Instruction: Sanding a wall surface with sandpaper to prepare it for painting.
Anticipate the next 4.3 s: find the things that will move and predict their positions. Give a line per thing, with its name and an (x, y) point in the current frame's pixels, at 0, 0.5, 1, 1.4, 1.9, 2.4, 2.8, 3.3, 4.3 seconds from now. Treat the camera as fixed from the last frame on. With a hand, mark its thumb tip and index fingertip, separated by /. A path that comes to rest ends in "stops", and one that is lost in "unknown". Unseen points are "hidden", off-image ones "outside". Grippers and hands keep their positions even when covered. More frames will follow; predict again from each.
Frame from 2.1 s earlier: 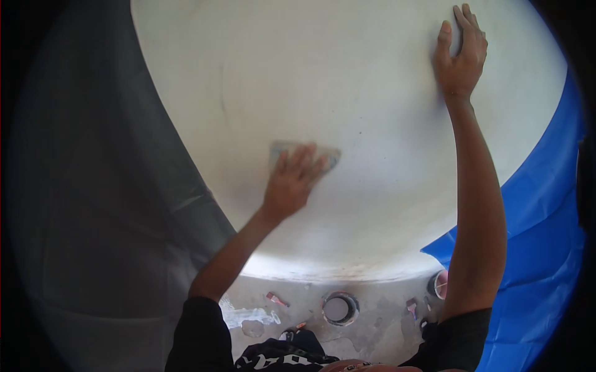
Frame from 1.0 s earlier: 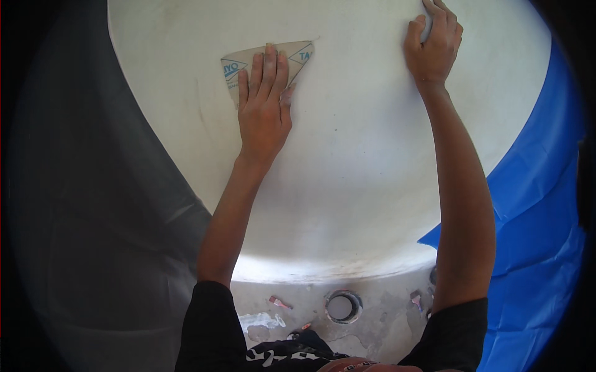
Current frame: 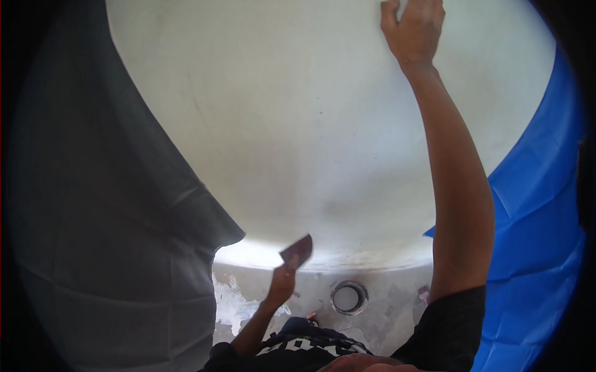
sandpaper sheet: (297, 251) (255, 82) (270, 85) (270, 88) (299, 185) (272, 91) (279, 116) (307, 84) (308, 180)
left hand: (289, 260)/(293, 263) (265, 104)/(265, 75) (288, 98)/(289, 69) (290, 105)/(295, 79) (301, 197)/(306, 173) (284, 115)/(296, 84) (294, 138)/(300, 110) (318, 109)/(331, 75) (296, 202)/(312, 177)
right hand: (402, 1)/outside (406, 5)/outside (411, 5)/outside (409, 4)/outside (402, 2)/outside outside (404, 3)/outside (420, 14)/(425, 2) (414, 5)/outside

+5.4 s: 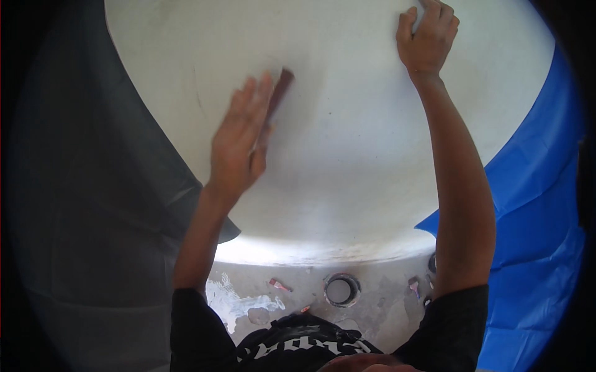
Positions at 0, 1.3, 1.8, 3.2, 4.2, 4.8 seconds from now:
sandpaper sheet: (278, 93) (282, 108) (310, 240) (339, 49) (393, 40) (322, 143)
left hand: (271, 128)/(283, 90) (289, 132)/(302, 109) (299, 253)/(305, 235) (284, 57)/(285, 32) unknown
right hand: (420, 13)/outside (417, 12)/outside (422, 13)/outside (346, 55)/(347, 52) (352, 36)/(359, 2) (319, 154)/(292, 144)

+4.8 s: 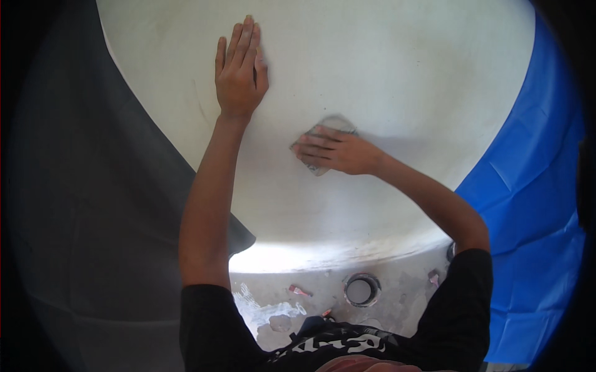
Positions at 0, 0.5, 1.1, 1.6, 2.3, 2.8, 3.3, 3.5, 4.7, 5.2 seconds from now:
sandpaper sheet: (326, 144) outside (319, 164) (358, 19) (376, 87) (361, 96) (337, 212) (355, 96) (298, 245) outside
left hand: (254, 54)/(258, 27) (255, 56)/(258, 29) (257, 58)/(259, 30) (260, 58)/(265, 29) (267, 64)/(269, 32) (274, 73)/(276, 43) (284, 89)/(282, 57) (283, 81)/(278, 49) (249, 42)/(244, 9) (248, 35)/(237, 9)
right hand: (324, 155)/(298, 149) (329, 10)/outside (325, 178)/(303, 164) (346, 43)/(336, 16) (364, 111)/(363, 86) (350, 116)/(345, 93) (336, 223)/(329, 210) (346, 114)/(334, 90) (304, 248)/(296, 240) outside

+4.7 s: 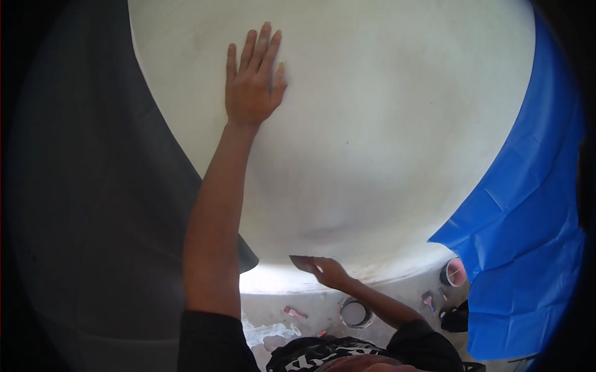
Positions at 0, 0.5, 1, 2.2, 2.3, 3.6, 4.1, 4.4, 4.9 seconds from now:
sandpaper sheet: (304, 263) (387, 5) (371, 70) (404, 82) (407, 76) (339, 176) (434, 137) (422, 83) (332, 225)
left hand: (279, 68)/(279, 36) (280, 61)/(275, 36) (286, 68)/(279, 38) (275, 66)/(273, 35) (274, 66)/(271, 35) (264, 75)/(262, 43) (273, 76)/(271, 47) (272, 75)/(269, 46) (278, 82)/(278, 54)
right hand: (309, 265)/(302, 258) (393, 19)/(393, 6) (363, 88)/(349, 68) (384, 101)/(373, 73) (381, 87)/(371, 60) (330, 196)/(317, 179) (418, 155)/(418, 134) (382, 72)/(386, 47) (328, 242)/(318, 225)

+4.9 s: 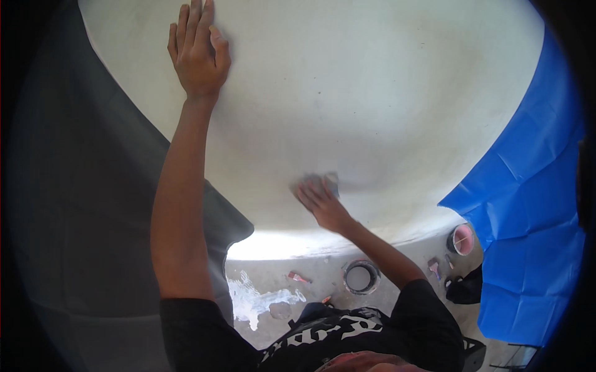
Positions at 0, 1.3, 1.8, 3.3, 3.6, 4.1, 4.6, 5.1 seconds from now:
sandpaper sheet: (319, 186) (306, 254) (408, 11) outside outside outside (334, 42) outside
left hand: (217, 26)/outside (205, 19)/outside (205, 21)/outside (219, 39)/(219, 6) (223, 33)/(219, 2) stops
right hand: (315, 205)/(301, 186) (313, 252)/(304, 243) (416, 34)/(401, 5) outside outside outside (327, 75)/(310, 40) (312, 31)/outside

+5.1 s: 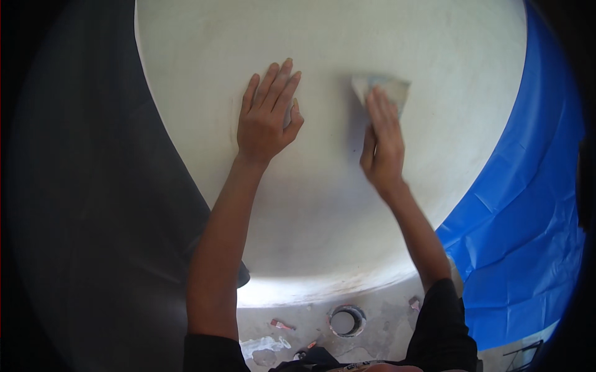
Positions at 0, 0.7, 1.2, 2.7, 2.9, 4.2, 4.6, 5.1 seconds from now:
sandpaper sheet: (382, 96) (326, 178) (398, 57) (447, 120) (405, 173) (444, 107) (373, 221) (286, 184)
left hand: (293, 103)/(300, 74) (289, 102)/(302, 74) (285, 116)/(293, 85) (322, 155)/(318, 123) (326, 152)/(320, 120) (325, 173)/(321, 144) (351, 255)/(340, 211) (297, 214)/(288, 198)
right hand: (372, 128)/(369, 96) (333, 199)/(319, 178) (390, 65)/(377, 44) (424, 128)/(439, 110) (386, 186)/(398, 162) (430, 125)/(438, 105) (386, 220)/(379, 219) (439, 46)/(435, 30)

